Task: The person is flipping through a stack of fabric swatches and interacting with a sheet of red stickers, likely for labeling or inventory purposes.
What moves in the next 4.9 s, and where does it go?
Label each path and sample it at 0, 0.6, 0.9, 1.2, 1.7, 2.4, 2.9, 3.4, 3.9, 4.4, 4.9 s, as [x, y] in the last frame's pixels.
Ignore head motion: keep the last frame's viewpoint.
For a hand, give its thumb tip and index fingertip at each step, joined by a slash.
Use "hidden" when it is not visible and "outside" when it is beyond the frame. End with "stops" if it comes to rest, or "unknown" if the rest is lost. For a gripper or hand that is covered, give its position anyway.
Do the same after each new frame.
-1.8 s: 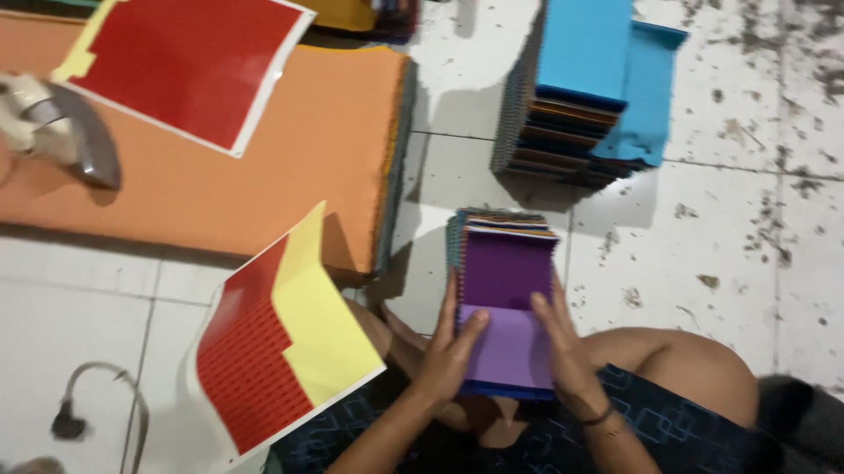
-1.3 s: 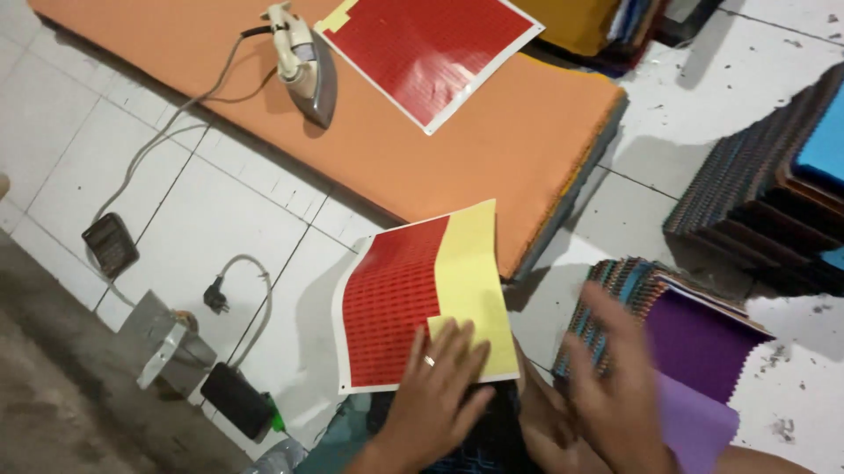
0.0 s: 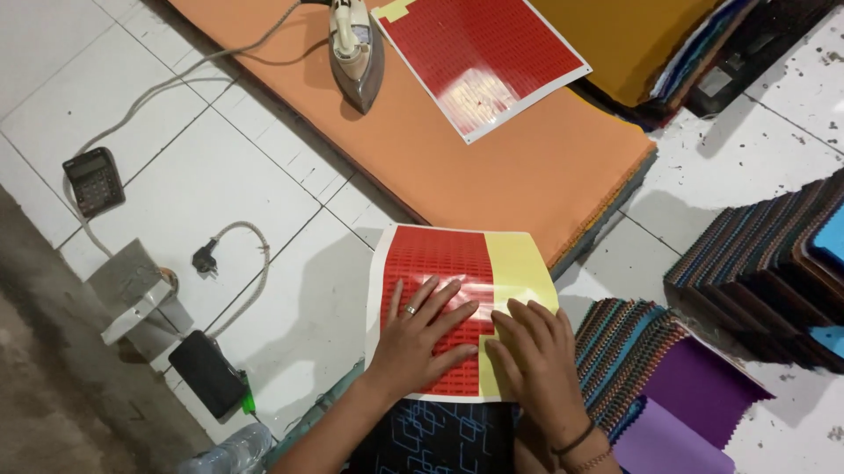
open stack of multicolored fabric swatches: [670, 392] [670, 392] [670, 392] [670, 392] [670, 392] [670, 392] [670, 392] [670, 392] [670, 392] [670, 392] [668, 413]
bunch of small red stickers: hidden hidden [495, 334] [485, 329] [474, 324] [471, 328] [454, 327] [469, 320] [454, 303] [563, 344] [725, 363]
left hand: [475, 350]/[476, 302] [477, 348]/[475, 310] [472, 368]/[467, 328] [476, 354]/[478, 316] [472, 349]/[470, 322] [469, 357]/[466, 326] [460, 356]/[457, 330] [460, 346]/[462, 317] [452, 341]/[451, 325] [485, 362]/[477, 321] [725, 352]/[734, 333]
right hand: [492, 347]/[496, 314] [497, 344]/[495, 330] [503, 348]/[508, 336] [488, 363]/[492, 330] [479, 353]/[480, 326] [480, 367]/[483, 325] [464, 364]/[462, 327] [473, 353]/[476, 312] [471, 353]/[453, 311] [568, 378]/[587, 331] [740, 369]/[730, 365]

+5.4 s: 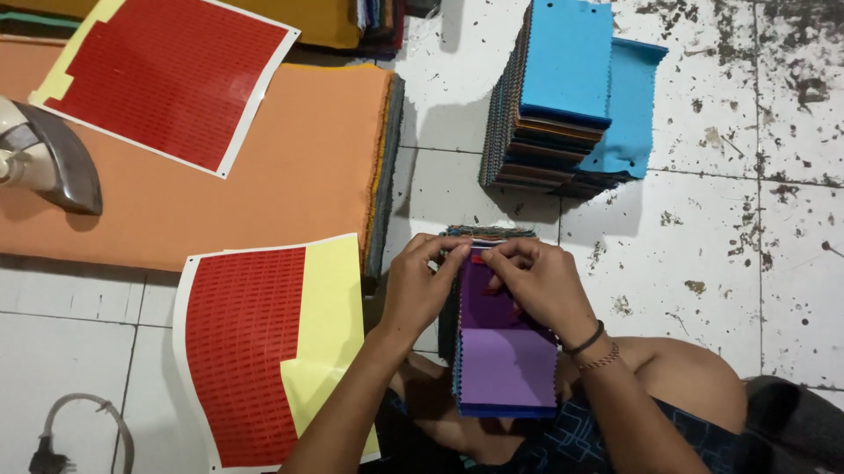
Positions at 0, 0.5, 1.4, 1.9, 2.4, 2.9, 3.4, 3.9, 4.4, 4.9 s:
bunch of small red stickers: [481, 274] [490, 295] [500, 304] [486, 267] [480, 260] [481, 262] [482, 263] [482, 265] [480, 256] hidden
left hand: [464, 247]/[467, 239] [470, 258]/[468, 244] [481, 265]/[472, 255] [484, 299]/[470, 293] [478, 283]/[473, 249] [478, 285]/[476, 259] [475, 267]/[474, 260] [476, 286]/[465, 283] [476, 287]/[472, 259] [479, 286]/[475, 263]
right hand: [490, 260]/[488, 261] [487, 257]/[490, 264] [497, 266]/[490, 263] [493, 272]/[495, 241] [491, 257]/[491, 234] [487, 256]/[491, 230] [491, 274]/[503, 237] [485, 265]/[500, 230] [491, 253]/[496, 227] [484, 255]/[481, 233]

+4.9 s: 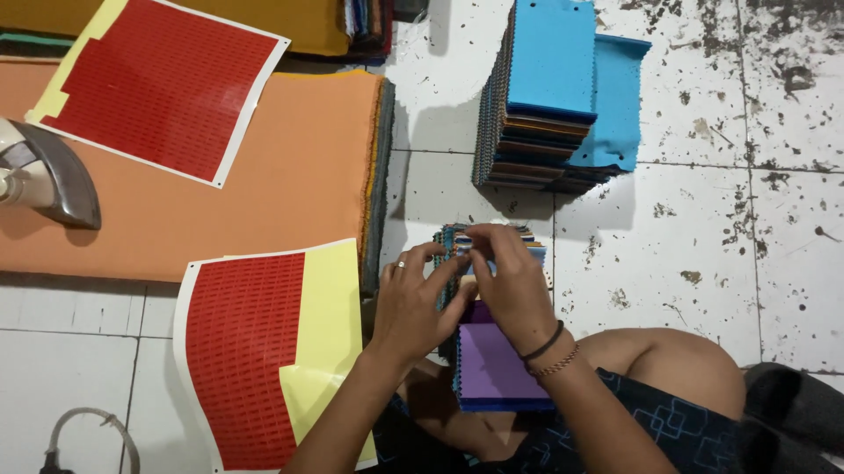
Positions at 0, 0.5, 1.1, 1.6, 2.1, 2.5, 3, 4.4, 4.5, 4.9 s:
red sticker sheet with wide yellow backing: [273, 358] [273, 358] [273, 358] [273, 358] [273, 358] [273, 358] [273, 358] [240, 397] [255, 380] [237, 404]
left hand: [468, 285]/[464, 263] [466, 270]/[466, 266] [463, 286]/[451, 281] [463, 286]/[456, 252] [462, 285]/[461, 264] [469, 262]/[465, 243] [478, 274]/[474, 265] [249, 439]/[215, 400] [257, 428]/[235, 385] [252, 425]/[225, 376]
right hand: [472, 254]/[468, 233] [485, 267]/[494, 246] [476, 260]/[484, 243] [478, 256]/[478, 244] [474, 253]/[469, 247] [481, 262]/[486, 248] [536, 270]/[535, 251] [308, 384]/[309, 334] [320, 382]/[325, 322] [262, 417]/[250, 388]

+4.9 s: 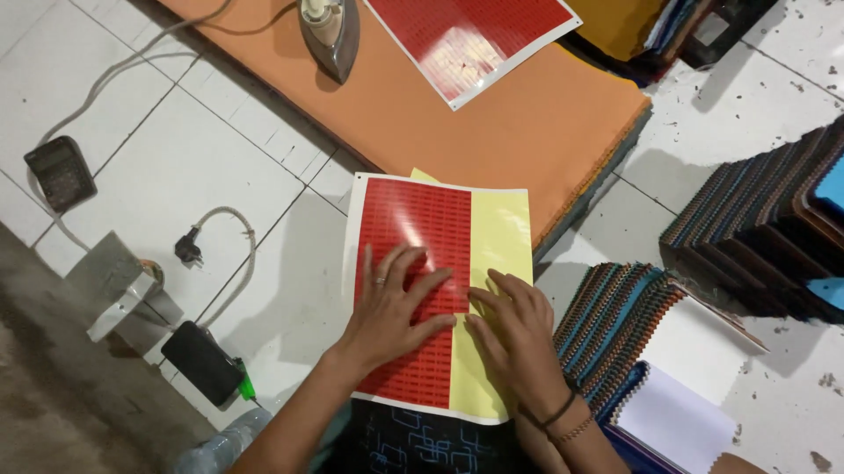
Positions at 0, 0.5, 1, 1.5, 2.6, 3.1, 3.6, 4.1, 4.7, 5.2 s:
red sticker sheet with wide yellow backing: [443, 298] [441, 297] [439, 298] [440, 300] [438, 309] [438, 311] [437, 315] stops
bunch of small red stickers: hidden hidden [474, 295] [454, 288] [454, 278] [451, 271] [455, 285] [457, 299] [439, 320] [442, 317]
left hand: [454, 322]/[451, 269] [454, 315]/[455, 281] [455, 308]/[458, 277] [453, 307]/[453, 283] [452, 323]/[454, 283] [451, 317]/[452, 287] [450, 323]/[453, 285] [444, 311]/[447, 283] [419, 303]/[436, 275] [426, 312]/[437, 275]
right hand: [468, 322]/[470, 293] [463, 319]/[467, 300] [479, 308]/[480, 298] [462, 312]/[460, 292] [455, 322]/[454, 283] [453, 319]/[454, 274] [453, 327]/[460, 283] [461, 312]/[473, 266] [453, 320]/[462, 266] [451, 321]/[461, 267]

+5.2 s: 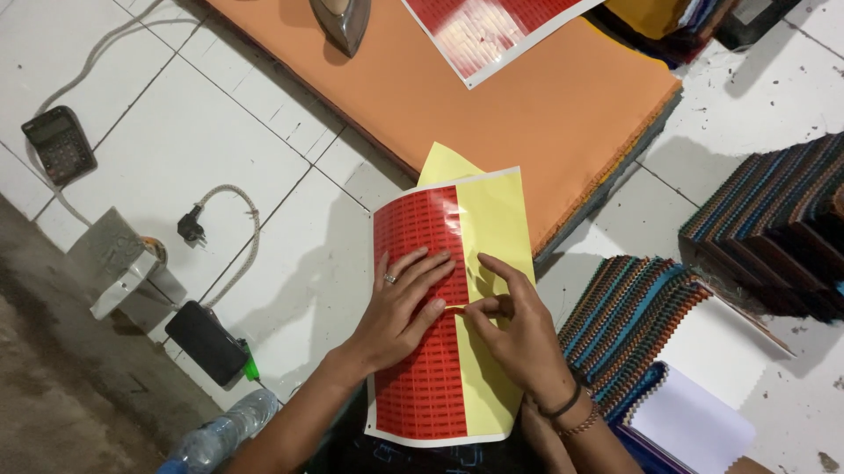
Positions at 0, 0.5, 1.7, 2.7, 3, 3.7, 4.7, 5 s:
red sticker sheet with wide yellow backing: [450, 308] [451, 307] [451, 311] [449, 289] [458, 269] stops
open stack of multicolored fabric swatches: [677, 361] [677, 361] [677, 361] [677, 361] [677, 361] [689, 369] [694, 370] [698, 371]
bunch of small red stickers: [458, 308] [458, 309] [436, 267] [687, 328] [747, 342] [755, 334] [817, 359] [808, 356]
left hand: [442, 302]/[454, 264] [447, 306]/[452, 264] [450, 311]/[452, 291] [514, 327]/[525, 286] [731, 320]/[752, 305] [756, 283]/[754, 277] [718, 322]/[732, 320] [733, 317]/[767, 318]
right hand: [467, 312]/[480, 256] [467, 310]/[476, 260] [474, 314]/[441, 272] [684, 344]/[691, 321] [778, 325]/[762, 325] [779, 309]/[759, 308] outside/[840, 323] [834, 331]/[843, 317]

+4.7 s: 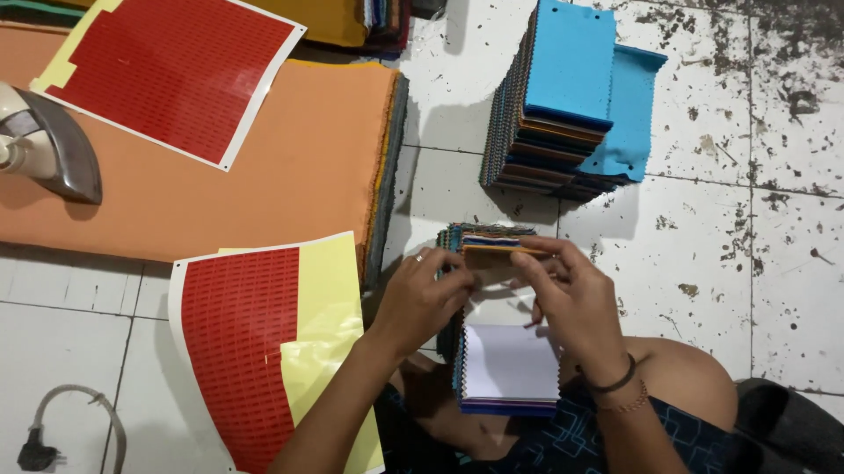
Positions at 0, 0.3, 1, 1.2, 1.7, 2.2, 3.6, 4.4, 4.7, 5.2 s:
bunch of small red stickers: [520, 287] [522, 284] [508, 307] [504, 305] [502, 308] [513, 320] [498, 308] [495, 317] [505, 324] [510, 269]
left hand: [467, 286]/[472, 280] [465, 280]/[481, 271] [480, 295]/[478, 295] [469, 265]/[472, 255] [478, 261]/[465, 250] [480, 268]/[479, 255] [475, 284]/[475, 245] [473, 257]/[466, 241] [478, 265]/[478, 254] [487, 293]/[480, 268]
right hand: [520, 261]/[525, 245] [523, 256]/[529, 237] [491, 257]/[498, 238] [489, 258]/[494, 237] [488, 259]/[493, 240] [493, 271]/[503, 244] [490, 254]/[500, 227] [484, 254]/[489, 233] [492, 263]/[507, 243] [516, 254]/[533, 215]

